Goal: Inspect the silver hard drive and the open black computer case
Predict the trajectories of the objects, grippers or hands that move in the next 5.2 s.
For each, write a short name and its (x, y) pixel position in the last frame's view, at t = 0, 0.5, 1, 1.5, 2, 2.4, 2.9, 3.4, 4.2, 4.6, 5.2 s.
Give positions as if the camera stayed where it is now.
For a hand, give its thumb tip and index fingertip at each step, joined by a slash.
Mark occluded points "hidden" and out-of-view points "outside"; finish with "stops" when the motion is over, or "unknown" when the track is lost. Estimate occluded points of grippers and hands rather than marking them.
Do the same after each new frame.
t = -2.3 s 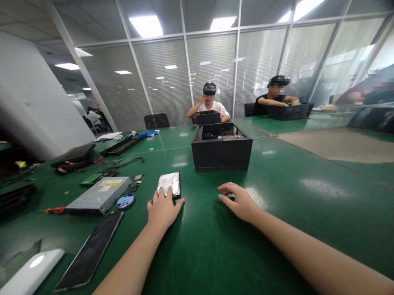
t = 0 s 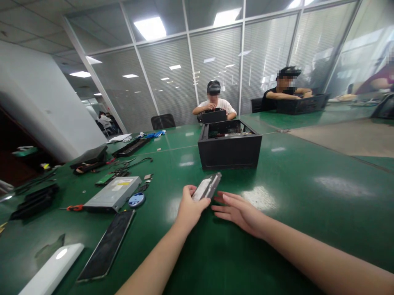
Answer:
silver hard drive: (206, 189) (227, 194) (228, 201) (229, 203) (230, 201) (232, 200) (233, 197) (235, 198) (232, 194) (226, 204) (226, 206)
left hand: (206, 200)/(196, 190) (215, 199)/(204, 180) (214, 196)/(214, 192) (216, 202)/(215, 196) (215, 205)/(215, 194) (211, 204)/(213, 191) (209, 203)/(214, 191) (206, 205)/(216, 193) (207, 206)/(214, 192) (206, 205)/(209, 187) (209, 202)/(207, 182)
right hand: (223, 197)/(215, 193) (235, 193)/(224, 188) (235, 188)/(222, 190) (232, 186)/(223, 191) (238, 186)/(230, 195) (240, 195)/(232, 195) (241, 199)/(232, 192) (240, 195)/(232, 182) (239, 194)/(231, 189) (236, 189)/(232, 200) (234, 186)/(235, 202)

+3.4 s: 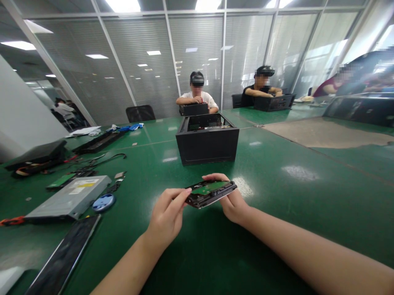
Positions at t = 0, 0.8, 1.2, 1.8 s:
silver hard drive: (210, 193) (208, 190) (202, 200) (203, 202)
left hand: (181, 203)/(190, 190) (183, 204)/(189, 189) (182, 202)/(185, 183) (185, 199)/(183, 178)
right hand: (216, 189)/(208, 177) (215, 188)/(209, 184) (213, 183)/(210, 195) (211, 180)/(212, 196)

